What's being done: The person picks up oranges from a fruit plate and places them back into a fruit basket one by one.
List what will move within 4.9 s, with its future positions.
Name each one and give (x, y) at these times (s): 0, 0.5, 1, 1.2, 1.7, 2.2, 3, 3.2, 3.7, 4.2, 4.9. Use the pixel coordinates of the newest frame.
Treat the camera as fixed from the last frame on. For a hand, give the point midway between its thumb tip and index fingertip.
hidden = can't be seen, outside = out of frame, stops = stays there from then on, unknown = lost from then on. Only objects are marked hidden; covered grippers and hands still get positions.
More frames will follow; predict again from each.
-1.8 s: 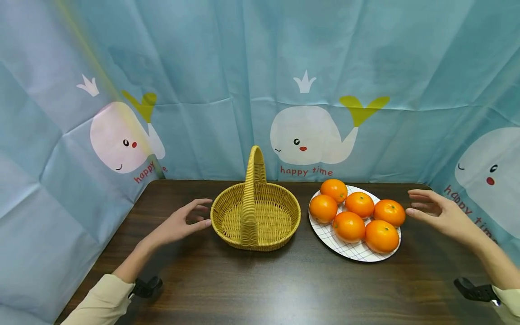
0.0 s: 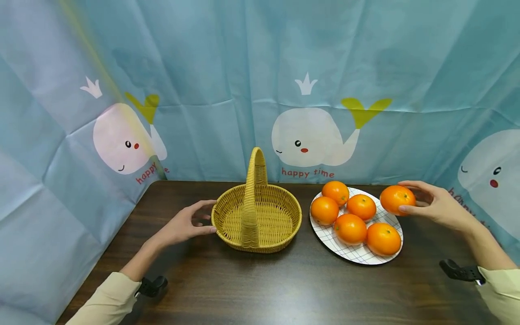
orange: (397, 200) (383, 194) (365, 188) (355, 186) (336, 186) (319, 193) (290, 211) (285, 213) (248, 226) stops
right hand: (398, 198) (383, 192) (364, 185) (354, 184) (335, 183) (318, 191) (286, 209) (281, 212) (285, 211) (322, 199) (361, 197)

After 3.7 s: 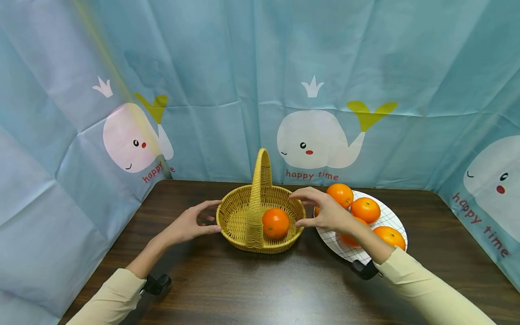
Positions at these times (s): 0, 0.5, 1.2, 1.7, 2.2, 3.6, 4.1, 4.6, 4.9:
orange: (366, 210) (366, 210) (366, 210) (366, 210) (366, 210) (371, 196) (356, 194) (338, 192) (327, 192)
right hand: (289, 212) (326, 201) (365, 199) (371, 200) (365, 209) (373, 195) (356, 194) (339, 192) (328, 191)

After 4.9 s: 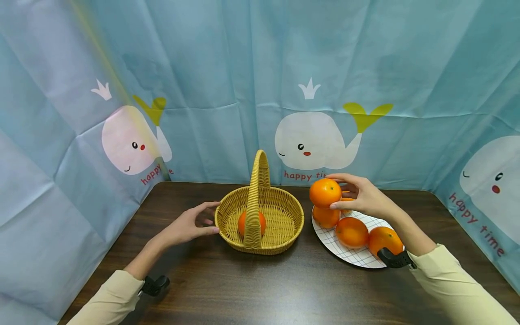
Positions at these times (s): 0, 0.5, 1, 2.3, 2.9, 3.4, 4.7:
orange: (325, 193) (312, 196) (304, 202) (276, 231) stops
right hand: (326, 192) (311, 196) (302, 203) (290, 217) (322, 206) (344, 201) (345, 195)

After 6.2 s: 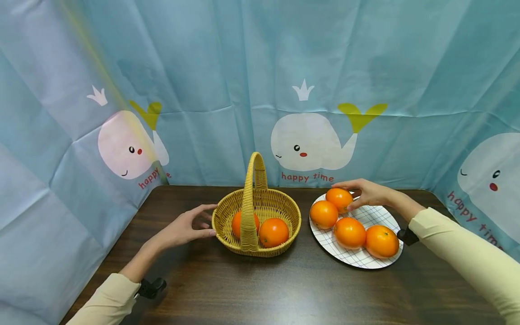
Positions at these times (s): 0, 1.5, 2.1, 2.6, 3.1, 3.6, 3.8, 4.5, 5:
orange: (339, 200) (358, 195) (326, 193) (307, 198) (297, 204) (283, 203) (244, 211) stops
right hand: (336, 199) (359, 194) (327, 190) (307, 196) (295, 200) (285, 201) (288, 202) (324, 202) (352, 204)

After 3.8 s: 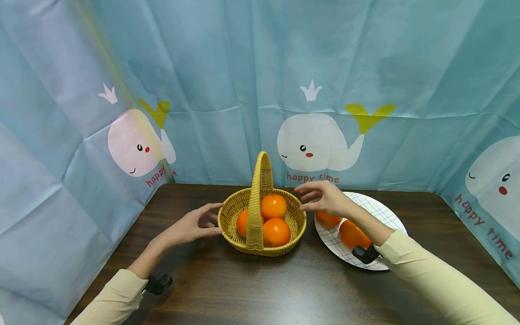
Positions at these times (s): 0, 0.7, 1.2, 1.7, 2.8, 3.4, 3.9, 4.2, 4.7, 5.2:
orange: (387, 244) (387, 244) (387, 244) (387, 244) (390, 242) (395, 226) (385, 216) (374, 210) (357, 201) (341, 199)
right hand: (293, 201) (330, 202) (358, 205) (383, 212) (388, 240) (395, 224) (385, 215) (375, 208) (357, 201) (340, 198)

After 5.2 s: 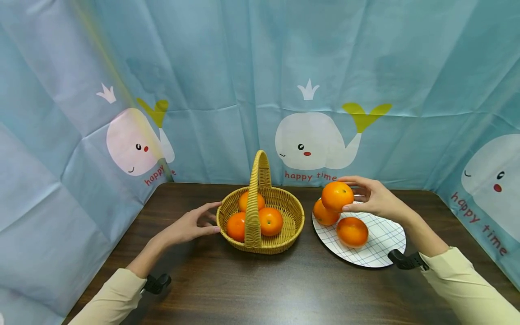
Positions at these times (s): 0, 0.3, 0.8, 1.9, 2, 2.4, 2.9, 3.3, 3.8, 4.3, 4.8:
orange: (337, 197) (330, 197) (314, 197) (287, 195) (286, 195) (278, 208) stops
right hand: (337, 196) (329, 196) (313, 195) (283, 194) (282, 194) (286, 194) (314, 194) (336, 198) (350, 207) (357, 218) (352, 227)

